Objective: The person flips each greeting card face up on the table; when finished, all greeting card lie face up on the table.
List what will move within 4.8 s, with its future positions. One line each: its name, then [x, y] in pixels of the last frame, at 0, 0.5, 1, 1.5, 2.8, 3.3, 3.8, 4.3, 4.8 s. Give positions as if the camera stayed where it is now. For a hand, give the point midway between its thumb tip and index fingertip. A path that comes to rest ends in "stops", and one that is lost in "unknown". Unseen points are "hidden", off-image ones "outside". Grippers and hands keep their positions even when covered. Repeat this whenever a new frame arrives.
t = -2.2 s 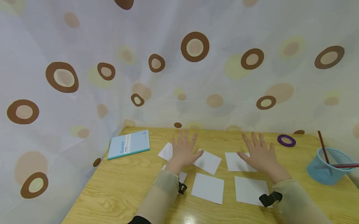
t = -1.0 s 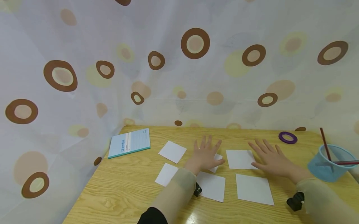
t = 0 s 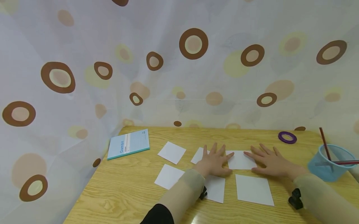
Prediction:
left hand: [235, 160] [237, 161] [238, 162] [236, 161] [239, 165] [240, 165] [242, 164] stops

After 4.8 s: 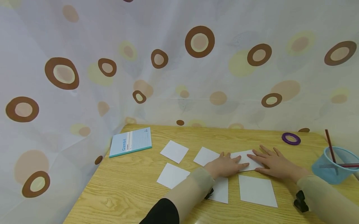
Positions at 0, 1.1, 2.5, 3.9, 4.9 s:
greeting card with pink carnations: [246, 161] [245, 158] [247, 150] [250, 142] [247, 144]
left hand: [247, 165] [244, 162] [244, 149] [238, 142] [233, 142]

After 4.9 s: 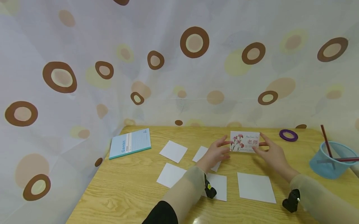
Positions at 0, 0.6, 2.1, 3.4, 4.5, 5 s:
greeting card with pink carnations: [245, 142] [244, 144] [243, 151] [243, 152] [240, 149] [241, 149]
left hand: [231, 140] [231, 143] [232, 147] [234, 148] [231, 145] [236, 150]
right hand: [257, 138] [257, 143] [253, 149] [253, 151] [251, 148] [253, 153]

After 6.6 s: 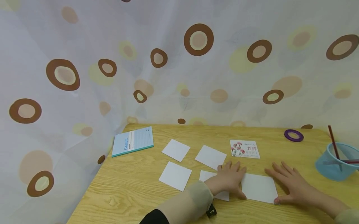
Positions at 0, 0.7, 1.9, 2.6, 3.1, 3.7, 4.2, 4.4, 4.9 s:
greeting card with red calligraphy: [259, 188] [259, 188] [258, 185] [259, 182] [259, 179] [260, 176] stops
left hand: [249, 180] [247, 182] [245, 178] [245, 171] [244, 172] [242, 175] [247, 169] [247, 168] [251, 170]
right hand: [268, 181] [268, 183] [268, 180] [270, 174] [272, 170] [273, 166] [273, 164] [272, 165] [270, 165]

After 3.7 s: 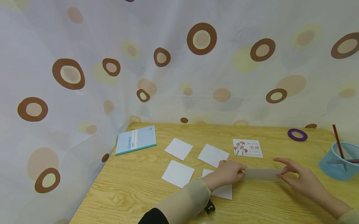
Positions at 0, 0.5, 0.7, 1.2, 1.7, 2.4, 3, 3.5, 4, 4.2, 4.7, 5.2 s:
greeting card with red calligraphy: [263, 175] [263, 174] [263, 173] [263, 173] [262, 179] [254, 187] [254, 186] [253, 182] [255, 178] [254, 176] [253, 173] [252, 172]
left hand: [245, 174] [250, 168] [250, 167] [254, 169] [253, 167] [252, 173] [249, 180] [249, 180] [248, 179] [247, 178] [246, 175] unknown
right hand: [276, 165] [276, 164] [275, 164] [273, 164] [272, 165] [266, 174] [265, 183] [267, 185] [266, 180] [266, 178] [264, 175] [263, 173]

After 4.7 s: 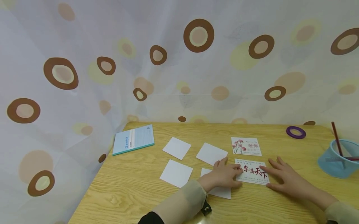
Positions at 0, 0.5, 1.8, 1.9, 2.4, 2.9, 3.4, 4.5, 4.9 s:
right hand: [263, 174] [262, 172] [231, 152] [230, 152] [226, 154] [224, 156] stops

